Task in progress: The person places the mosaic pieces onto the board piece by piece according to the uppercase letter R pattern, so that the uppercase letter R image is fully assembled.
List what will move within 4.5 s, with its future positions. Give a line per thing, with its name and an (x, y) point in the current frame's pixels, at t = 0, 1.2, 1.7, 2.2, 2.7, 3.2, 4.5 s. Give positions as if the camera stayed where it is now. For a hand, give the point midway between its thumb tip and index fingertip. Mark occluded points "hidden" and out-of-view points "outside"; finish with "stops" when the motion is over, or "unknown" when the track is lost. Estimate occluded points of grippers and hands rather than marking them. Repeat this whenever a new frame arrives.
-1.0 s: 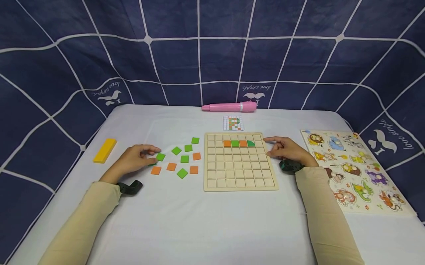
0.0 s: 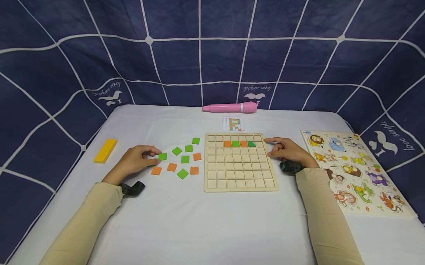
light green square tile: (163, 157) (189, 148) (212, 145) (225, 148) (228, 150) stops
left hand: (155, 158) (183, 149) (208, 146) (221, 149) (224, 151) (224, 152) (171, 139)

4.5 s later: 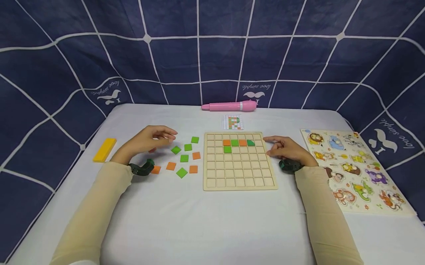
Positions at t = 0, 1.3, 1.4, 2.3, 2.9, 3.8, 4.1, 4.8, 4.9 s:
orange square tile: (152, 150) (152, 150) (152, 150) (153, 147) (160, 142) (201, 148) (212, 149) (227, 156) (228, 156)
left hand: (170, 138) (143, 146) (144, 147) (146, 150) (154, 144) (196, 149) (208, 151) (224, 157) (224, 158)

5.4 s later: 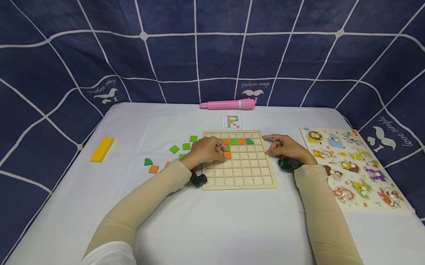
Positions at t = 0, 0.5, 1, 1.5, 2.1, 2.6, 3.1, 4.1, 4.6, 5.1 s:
light green square tile: (174, 149) (174, 149) (174, 149) (174, 149) (174, 149) (174, 149) (175, 148) (181, 136) (202, 142) (221, 147)
left hand: (224, 158) (223, 158) (204, 154) (172, 139) (166, 142) (167, 149) (167, 149) (173, 137) (196, 144) (217, 149)

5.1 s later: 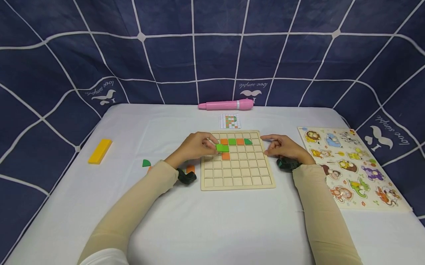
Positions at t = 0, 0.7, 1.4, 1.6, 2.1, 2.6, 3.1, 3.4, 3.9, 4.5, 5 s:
light green square tile: (220, 148) (232, 155) stops
left hand: (215, 150) (228, 157) (230, 158) (229, 157) (215, 154) (180, 160) (153, 160) (146, 158) (145, 168) (146, 173) (149, 169)

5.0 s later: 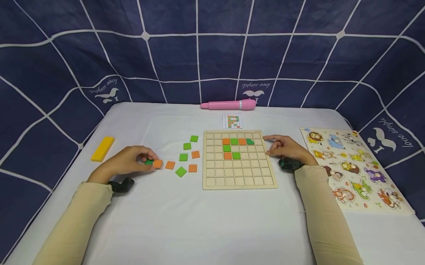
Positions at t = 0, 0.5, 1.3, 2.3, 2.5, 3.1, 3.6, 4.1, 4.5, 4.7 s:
orange square tile: (157, 163) (171, 156) (213, 150) (242, 154) stops
left hand: (151, 167) (165, 159) (209, 152) (239, 155) (240, 156) (242, 158) (234, 152) (200, 160) (170, 156) (161, 151)

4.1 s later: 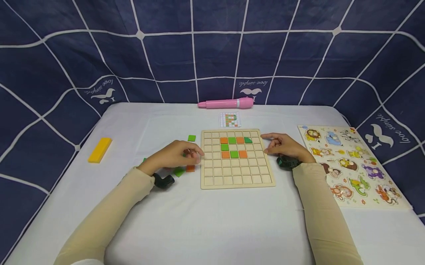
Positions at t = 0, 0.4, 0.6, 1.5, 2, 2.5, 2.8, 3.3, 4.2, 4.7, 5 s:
dark green quarter-circle tile: (145, 160) (145, 160) (145, 160) (147, 161) (152, 159) (156, 154) (172, 155) (210, 151) (250, 150) (251, 153) (251, 153)
left hand: (197, 160) (168, 156) (158, 151) (142, 164) (146, 161) (150, 158) (165, 158) (204, 154) (247, 154) stops

